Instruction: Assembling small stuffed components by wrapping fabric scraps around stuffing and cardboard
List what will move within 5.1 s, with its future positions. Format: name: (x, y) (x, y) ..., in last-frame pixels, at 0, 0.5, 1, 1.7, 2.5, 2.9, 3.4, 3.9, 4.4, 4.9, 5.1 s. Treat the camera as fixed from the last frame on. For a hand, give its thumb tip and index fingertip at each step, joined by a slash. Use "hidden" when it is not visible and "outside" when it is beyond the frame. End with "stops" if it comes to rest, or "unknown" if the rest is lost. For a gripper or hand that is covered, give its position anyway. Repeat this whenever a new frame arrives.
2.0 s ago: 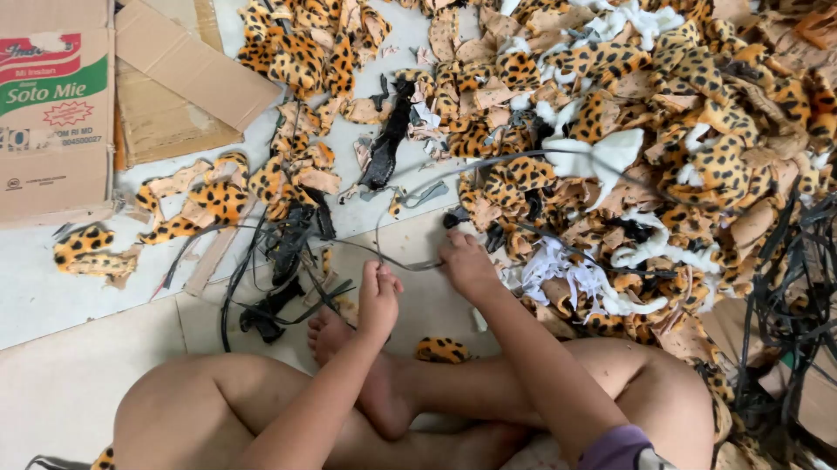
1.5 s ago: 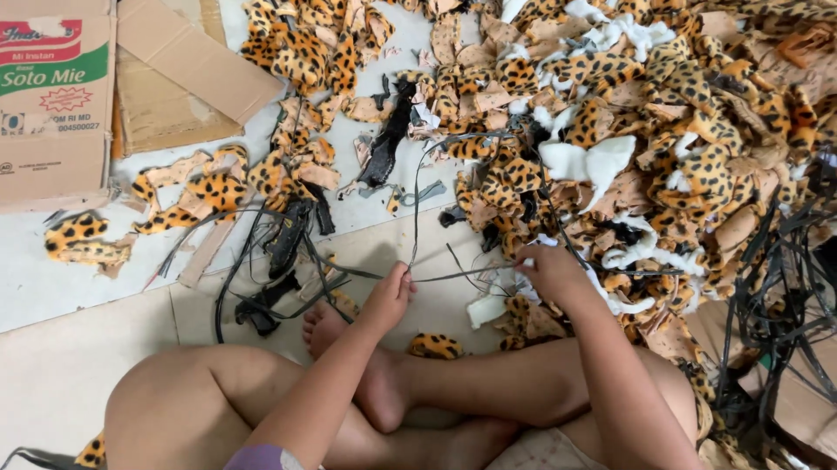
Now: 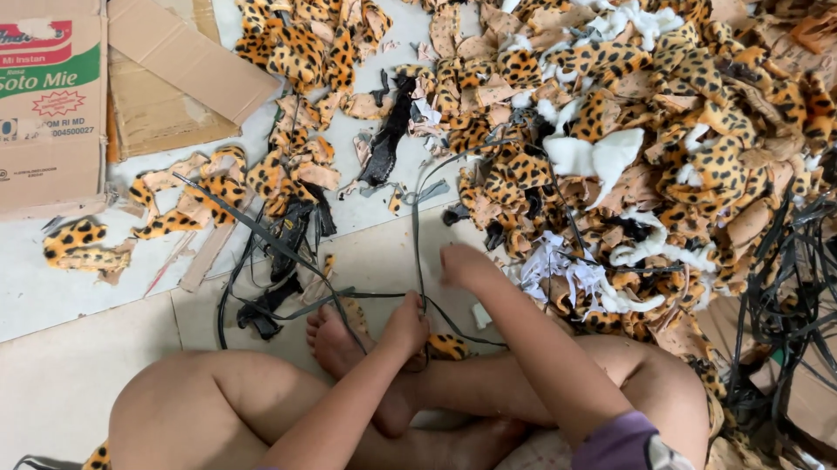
long black plastic strap: (418, 255) (424, 251) (430, 207) (430, 207) (430, 207) (430, 207) (433, 204) (437, 188) stops
black plastic strap: (379, 295) (389, 256) (373, 252) (373, 252) (361, 254) (364, 254) (344, 241) stops
left hand: (422, 318)/(419, 309) (431, 296)/(425, 284) (426, 321)/(405, 329) (433, 277)/(428, 240) (442, 271)/(435, 237) (444, 273)/(435, 237) (446, 274)/(438, 236) (431, 271)/(432, 246) (407, 270)/(406, 233) (423, 297)/(407, 235) (421, 305)/(406, 237)
right hand: (442, 283)/(446, 270) (448, 238)/(446, 237) (410, 265)/(405, 234) (417, 272)/(413, 236) (465, 278)/(470, 273) (527, 240)/(531, 233) (283, 181)/(285, 121) (407, 230)/(411, 218) (413, 256)/(417, 221) (411, 257)/(417, 219) (408, 261)/(417, 219)

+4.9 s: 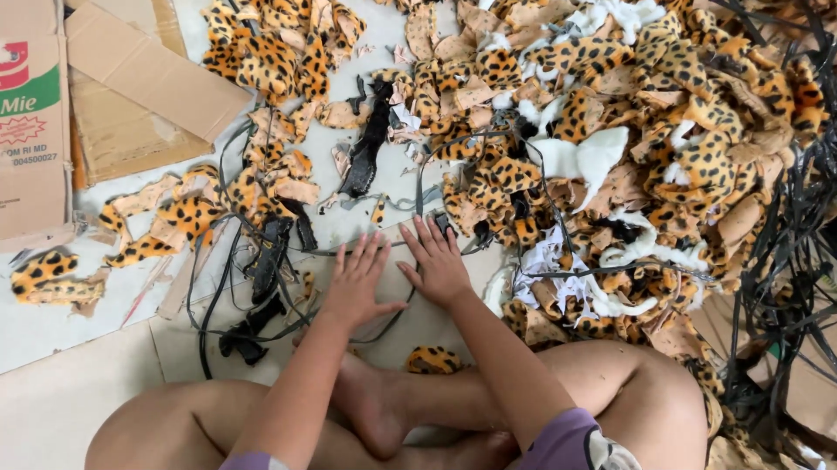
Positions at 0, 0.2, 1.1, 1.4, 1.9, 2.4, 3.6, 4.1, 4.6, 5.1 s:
square cardboard piece: hidden hidden (651, 312) (651, 312) (664, 319) (799, 378) (427, 268) (414, 265) stops
left hand: (410, 307)/(391, 243) (409, 315)/(390, 246) (675, 361)/(717, 323) (660, 336)/(685, 298) (674, 346)/(688, 290) (696, 316)/(694, 279) (385, 287)/(351, 257) (397, 285)/(372, 249) (403, 286)/(388, 252) (408, 281)/(398, 252)
right hand: (396, 266)/(400, 227) (394, 270)/(400, 227) (754, 339)/(772, 319) (683, 343)/(728, 317) (691, 352)/(709, 336) outside (475, 215)/(493, 187) (394, 272)/(401, 232) (406, 259)/(407, 226) (409, 259)/(418, 225)

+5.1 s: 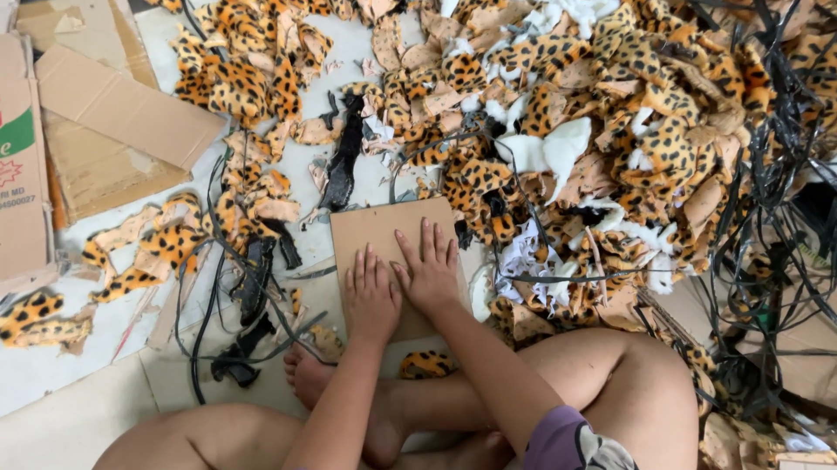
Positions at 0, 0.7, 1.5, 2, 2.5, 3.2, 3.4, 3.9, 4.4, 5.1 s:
wide leopard-print fabric scrap: hidden hidden hidden hidden (691, 169) (788, 169) (817, 189) (711, 172) (595, 207) (419, 242)
thin lavender-white cloth scrap: hidden hidden hidden hidden hidden (657, 224) (674, 234) (635, 227) stops
left hand: (392, 286)/(380, 259) (397, 286)/(389, 253) (397, 285)/(389, 249) (498, 243)/(493, 203) (622, 208)/(627, 164) (682, 192)/(665, 186) (657, 223)/(726, 162) (655, 142)/(652, 144) (545, 235)/(526, 210) (396, 241)/(365, 259)
right hand: (391, 264)/(397, 231) (392, 266)/(404, 230) (397, 263)/(410, 227) (599, 176)/(605, 167) (642, 178)/(660, 172) (748, 181)/(741, 174) (755, 219)/(747, 210) (698, 196)/(702, 174) (592, 209)/(591, 204) (442, 253)/(443, 237)

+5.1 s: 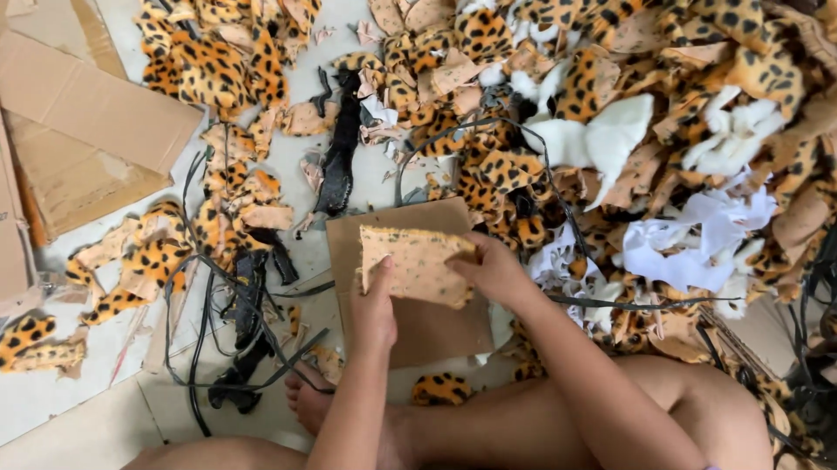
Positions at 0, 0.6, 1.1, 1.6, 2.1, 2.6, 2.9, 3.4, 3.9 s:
wide leopard-print fabric scrap: (416, 264) (417, 225) (416, 218) (407, 237) stops
white plush strip: (595, 140) (595, 140) (595, 140) (595, 140) (600, 132) (611, 191) (473, 188) (407, 282) (428, 288)
left hand: (390, 258)/(360, 271) (399, 246)/(387, 237) (427, 262)/(410, 230) (443, 268)/(412, 225) (584, 197)/(588, 145) (546, 156)/(627, 174) (472, 186)/(460, 155) (417, 288)/(401, 261) (423, 336)/(423, 323)
right hand: (447, 271)/(449, 248) (458, 223)/(463, 221) (428, 249)/(429, 224) (433, 245)/(442, 203) (609, 146)/(625, 124) (662, 180)/(681, 172) (588, 227)/(589, 215) (427, 288)/(428, 283) (445, 236)/(448, 227)

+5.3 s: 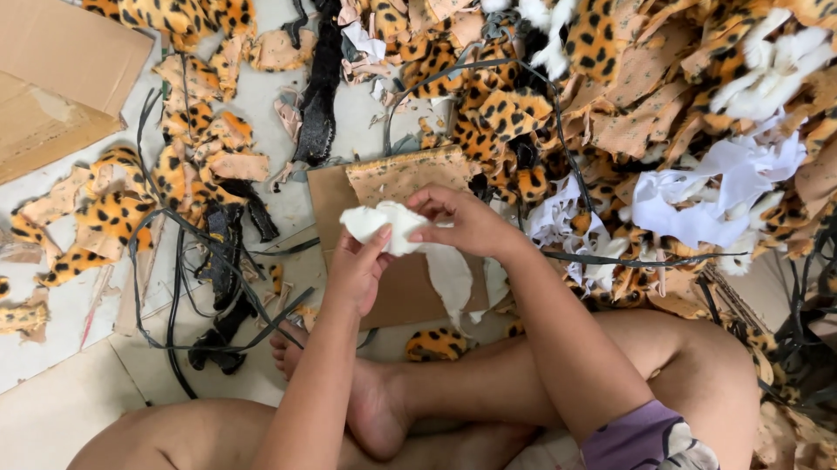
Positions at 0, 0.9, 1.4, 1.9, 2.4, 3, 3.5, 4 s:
white plush strip: (408, 235) (420, 243) (423, 243) (423, 243) (430, 238) (426, 243) (435, 240) (473, 276)
left hand: (390, 229)/(376, 217) (369, 256)/(369, 252) (373, 259)/(364, 247) (378, 261)/(366, 247) (414, 260)/(402, 250) (467, 284)/(444, 283) (435, 259)/(427, 237) (410, 243)/(393, 205)
right hand: (412, 237)/(406, 206) (455, 228)/(446, 218) (460, 227)/(456, 210) (468, 234)/(466, 222) (455, 238)/(452, 228) (470, 252)/(476, 261) (449, 247)/(452, 245) (407, 231)/(406, 186)

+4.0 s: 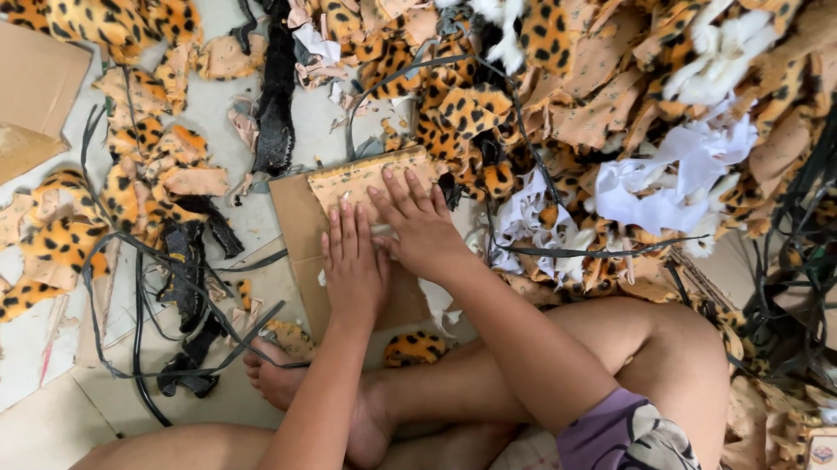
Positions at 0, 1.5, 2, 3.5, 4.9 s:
narrow leopard-print fabric strip: hidden (555, 154) (397, 328) (387, 306) (416, 303)
left hand: (382, 247)/(361, 210) (544, 145)/(546, 104) (382, 331)/(393, 277) (320, 314)/(318, 315) (421, 209)/(425, 171)
right hand: (376, 236)/(372, 190) (570, 193)/(555, 155) (421, 293)/(397, 258) (452, 292)/(456, 286) (445, 170)/(437, 144)

